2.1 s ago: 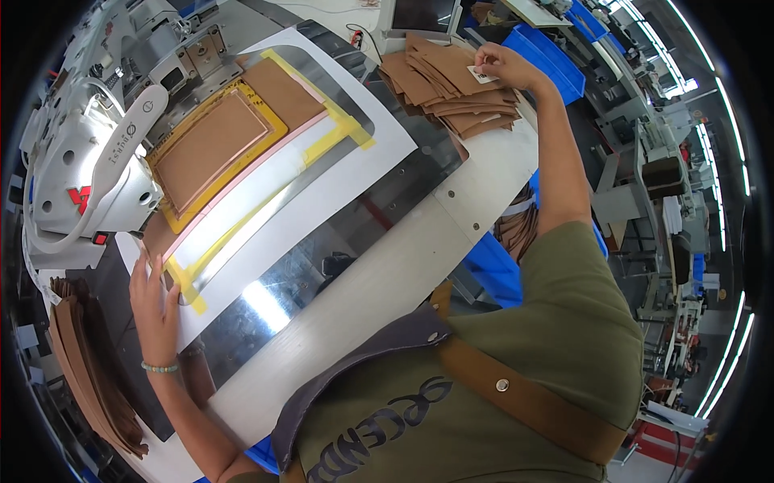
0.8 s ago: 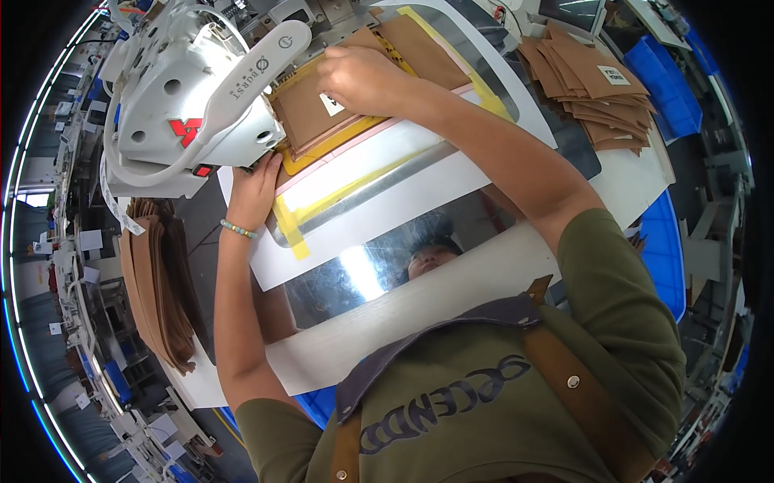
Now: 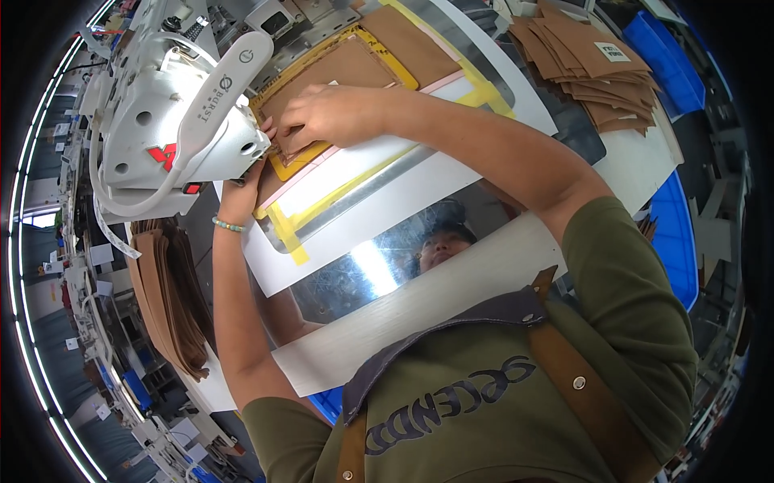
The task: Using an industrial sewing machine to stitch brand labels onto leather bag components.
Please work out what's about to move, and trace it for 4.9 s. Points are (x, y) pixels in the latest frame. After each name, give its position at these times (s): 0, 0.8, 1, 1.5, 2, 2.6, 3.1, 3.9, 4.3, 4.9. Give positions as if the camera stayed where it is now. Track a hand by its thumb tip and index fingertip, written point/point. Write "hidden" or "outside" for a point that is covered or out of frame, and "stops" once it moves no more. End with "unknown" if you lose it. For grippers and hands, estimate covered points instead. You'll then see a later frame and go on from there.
brown pocket piece with white label: (329, 87) (328, 86) (328, 87) (326, 84) (321, 79) (328, 78) (333, 95) (355, 141) (357, 141) (347, 145)
large brown bag panel: (345, 78) (345, 78) (345, 78) (345, 78) (345, 78) (345, 78) (345, 78) (331, 149) (334, 143) (318, 153)
left hand: (253, 162)/(257, 142) (268, 141)/(267, 120) (266, 135)/(267, 117) (261, 148)/(266, 117) (264, 150)/(257, 127) (267, 148)/(261, 128) (249, 180)/(248, 165) (307, 202)/(310, 178) (332, 191)/(326, 157) (332, 188)/(323, 156)
right hand: (311, 142)/(288, 156) (308, 140)/(289, 160) (311, 137)/(290, 157) (312, 134)/(290, 155) (306, 135)/(286, 149) (308, 129)/(290, 138) (311, 133)/(293, 143) (410, 96)/(387, 90) (421, 106)/(387, 96) (413, 104)/(382, 96)

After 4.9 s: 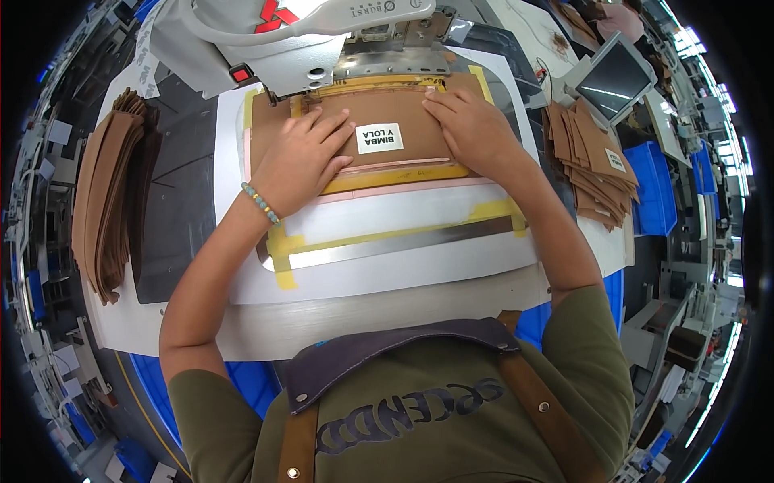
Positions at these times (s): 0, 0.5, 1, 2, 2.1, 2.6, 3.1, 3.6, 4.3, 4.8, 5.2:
brown pocket piece with white label: (377, 128) (366, 130) (306, 128) (276, 143) (275, 149) (260, 144) (257, 132) (252, 116) (257, 100) (268, 104) (268, 104)
large brown bag panel: (375, 116) (358, 117) (312, 122) (277, 136) (277, 139) (268, 136) (266, 125) (263, 109) (265, 98) (282, 101) (282, 101)
left hand: (343, 158)/(351, 125) (356, 156)/(356, 126) (352, 156)/(355, 126) (288, 154)/(294, 128) (277, 166)/(287, 141) (298, 200)/(316, 166) (302, 192)/(318, 156) (303, 162)/(318, 132) (271, 127)/(280, 106) (181, 141)/(180, 121) (194, 138)/(194, 117)
right hand: (449, 125)/(429, 105) (423, 121)/(407, 106) (388, 124)/(373, 110) (384, 147)/(365, 133) (377, 150)/(355, 137) (353, 160)/(321, 148) (349, 176)/(319, 165) (381, 123)/(367, 110) (371, 143)/(350, 119) outside (523, 476)/outside

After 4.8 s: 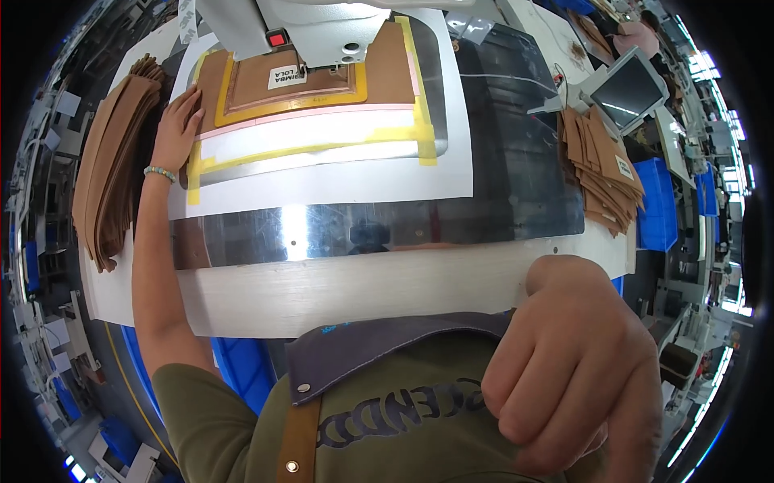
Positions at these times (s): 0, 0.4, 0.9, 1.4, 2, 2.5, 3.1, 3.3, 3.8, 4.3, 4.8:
brown pocket piece with white label: (290, 77) (290, 77) (290, 77) (290, 77) (146, 230) (190, 358) (213, 361) (222, 359) (223, 359) (220, 362) (218, 348)
large brown bag panel: (305, 78) (305, 78) (305, 78) (410, 56) (165, 202) (177, 337) (201, 352) stops
left hand: (198, 109)/(199, 90) (211, 108)/(214, 88) (282, 93)/(283, 73) (308, 74)/(297, 68) (98, 289)/(90, 270) (199, 393)/(186, 377) (217, 390)/(206, 384) (221, 388)/(212, 387) (221, 374)/(217, 382) (206, 373)/(202, 380) (199, 361)/(199, 359)
right hand: outside (558, 446)/(549, 471) (438, 401)/(404, 395) (451, 341)/(422, 330) (398, 134)/(394, 122) (402, 127)/(391, 109) unknown

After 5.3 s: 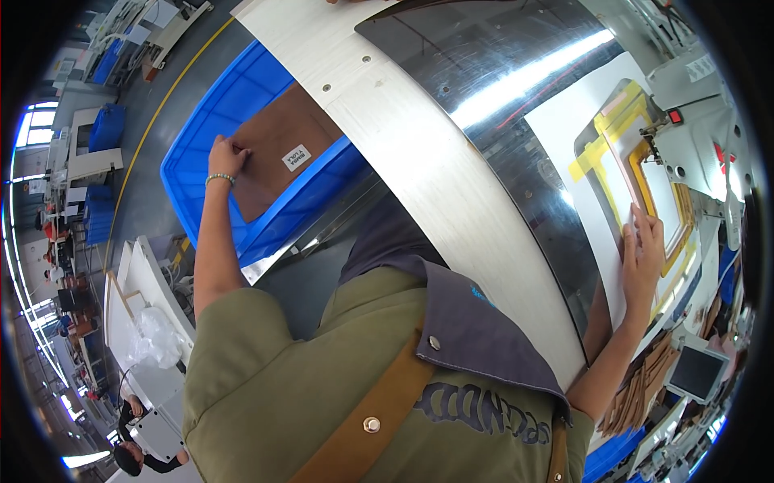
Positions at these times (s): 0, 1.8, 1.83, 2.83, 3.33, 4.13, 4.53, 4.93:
left hand: (252, 154)/(244, 149) (600, 206)/(624, 197) (598, 195)/(623, 185) (595, 172)/(623, 168) (596, 169)/(613, 156) (599, 179)/(609, 167) (604, 178)/(609, 171) (607, 172)/(615, 172)
right hand: (631, 226)/(636, 206) (612, 281)/(646, 270) (614, 279)/(647, 267) (613, 302)/(634, 283) (626, 300)/(642, 286) (626, 240)/(632, 229) stops

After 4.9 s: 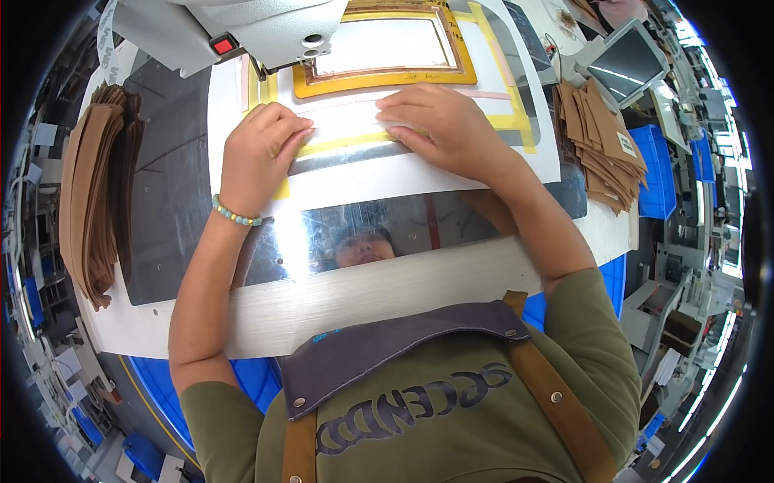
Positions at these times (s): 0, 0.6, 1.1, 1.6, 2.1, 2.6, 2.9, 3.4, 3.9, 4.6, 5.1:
large brown bag panel: hidden hidden hidden hidden hidden hidden hidden hidden hidden (65, 208) (85, 168)
left hand: (303, 132)/(306, 121) (300, 138)/(311, 119) (304, 138)/(293, 101) (303, 135)/(291, 93) (296, 128)/(290, 89) (299, 128)/(293, 89) (298, 126)/(292, 87) (300, 125)/(292, 90) (307, 122)/(298, 88) (129, 130)/(117, 119) (79, 179)/(75, 177)
right hand: (394, 129)/(387, 119) (362, 104)/(358, 101) (359, 65)/(357, 66) (336, 72)/(334, 71) (431, 47)/(430, 48) (442, 66)/(439, 66) (441, 67)/(438, 68) (440, 51)/(429, 59) (378, 51)/(369, 56) (391, 66)/(377, 56) (348, 65)/(351, 65)

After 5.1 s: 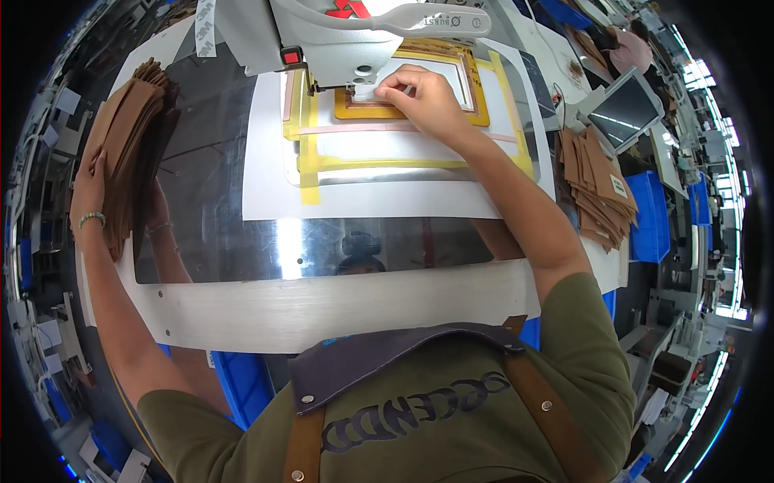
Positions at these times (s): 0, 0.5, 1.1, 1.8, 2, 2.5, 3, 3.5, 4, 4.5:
large brown bag panel: (111, 142) (106, 142) (194, 145) (234, 139) (247, 124) (341, 101) (223, 118) (229, 117) (225, 117) (237, 113)
left hand: (102, 152)/(98, 149) (92, 148)/(88, 147) (239, 180)/(247, 165) (161, 236)/(163, 216) (181, 215)/(179, 192) (254, 175)/(243, 141) (179, 202)/(156, 194) (178, 201)/(162, 187) (177, 211)/(161, 193) (175, 211)/(163, 184)
right hand: (378, 95)/(380, 96) (398, 179)/(397, 172) (381, 197)/(378, 190) (328, 167)/(322, 167) (352, 145)/(347, 141) (434, 141)/(438, 141) (430, 81)/(419, 80) (357, 77)/(342, 72) (327, 131)/(323, 127) (335, 144)/(337, 144)

